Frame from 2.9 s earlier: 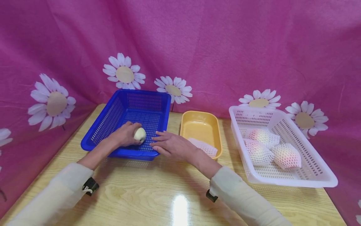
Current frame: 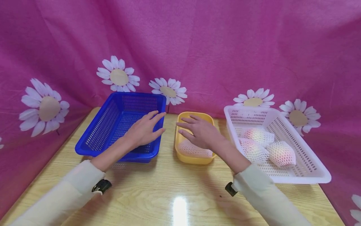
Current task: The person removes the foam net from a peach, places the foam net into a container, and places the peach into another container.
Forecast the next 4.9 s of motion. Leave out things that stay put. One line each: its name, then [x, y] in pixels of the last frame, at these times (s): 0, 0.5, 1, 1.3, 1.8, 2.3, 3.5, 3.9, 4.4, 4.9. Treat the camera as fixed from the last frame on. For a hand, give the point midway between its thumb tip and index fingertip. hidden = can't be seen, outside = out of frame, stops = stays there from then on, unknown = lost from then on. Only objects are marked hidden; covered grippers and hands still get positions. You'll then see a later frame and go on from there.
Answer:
left hand: [168, 121] [174, 125] [181, 127] [187, 128] [199, 132] [211, 136] [234, 150] [239, 155] [246, 159] [250, 163]
right hand: [181, 127] [191, 123] [202, 121] [208, 121] [220, 122] [229, 127] [241, 142] [243, 146] stops

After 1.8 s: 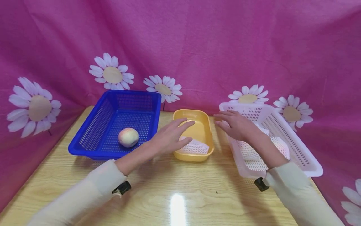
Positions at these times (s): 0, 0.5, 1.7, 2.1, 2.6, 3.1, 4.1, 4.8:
left hand: [195, 130] [207, 133] [229, 147] [234, 152] [241, 155] [245, 160] [248, 161] [247, 163]
right hand: [216, 120] [225, 125] [236, 138] [238, 143] stops

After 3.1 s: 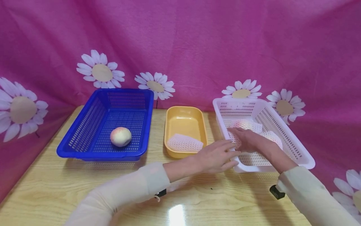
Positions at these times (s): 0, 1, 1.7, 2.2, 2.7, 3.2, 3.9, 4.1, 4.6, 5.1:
pink and yellow peach: [240, 142] [240, 141] [240, 142] [240, 141] [241, 138] [240, 133] [237, 128] [235, 127] [229, 126] [225, 125]
white foam net sleeve: [241, 143] [241, 142] [242, 143] [241, 142] [242, 138] [241, 134] [238, 129] [235, 128] [230, 127] [226, 126]
right hand: [231, 138] [232, 140] [232, 141] [232, 142] [234, 138] [237, 132] [234, 128] [232, 127] [225, 125] [223, 123]

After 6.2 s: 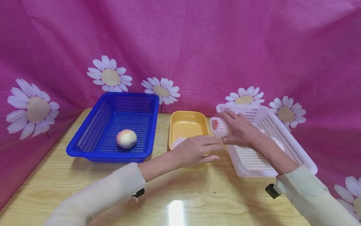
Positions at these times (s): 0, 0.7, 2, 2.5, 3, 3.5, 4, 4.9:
pink and yellow peach: [222, 127] [215, 131] [206, 147] [202, 154] [198, 159] [194, 166] [191, 171] [189, 172]
white foam net sleeve: [222, 128] [215, 132] [206, 148] [202, 154] [198, 160] [194, 167] [191, 172] [189, 172]
left hand: [222, 152] [209, 141] [197, 145] [193, 152] [189, 156] [187, 161] [186, 165] [184, 167]
right hand: [220, 128] [214, 131] [203, 146] [201, 152] [197, 157] [194, 164] [191, 169] [189, 169]

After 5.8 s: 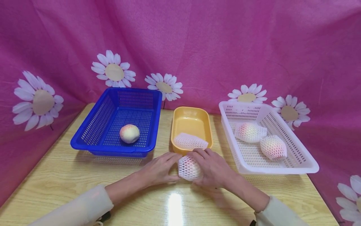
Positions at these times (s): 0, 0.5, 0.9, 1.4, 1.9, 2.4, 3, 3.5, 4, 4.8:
left hand: [184, 165] [181, 164] [178, 163] [174, 162] [170, 163] [165, 164] [163, 165] [167, 164] [173, 162] [180, 162]
right hand: [192, 166] [196, 164] [199, 163] [205, 164] [212, 165] [216, 167] [220, 170] [216, 169] [209, 166] [200, 164]

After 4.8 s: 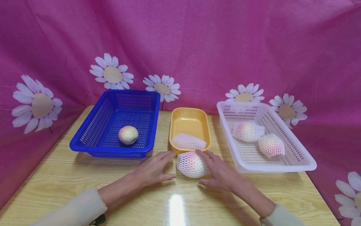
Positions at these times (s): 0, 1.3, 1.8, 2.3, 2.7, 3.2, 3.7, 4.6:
pink and yellow peach: [193, 164] [192, 167] [195, 159] [198, 149] [199, 144] [199, 142] [197, 142] [189, 140]
white foam net sleeve: [193, 164] [191, 168] [195, 160] [196, 149] [198, 144] [198, 142] [196, 143] [190, 141]
left hand: [178, 162] [183, 163] [185, 155] [184, 145] [185, 141] [188, 139] [191, 142] [186, 140]
right hand: [199, 163] [196, 166] [200, 158] [202, 148] [204, 144] [203, 141] [203, 141] [196, 138]

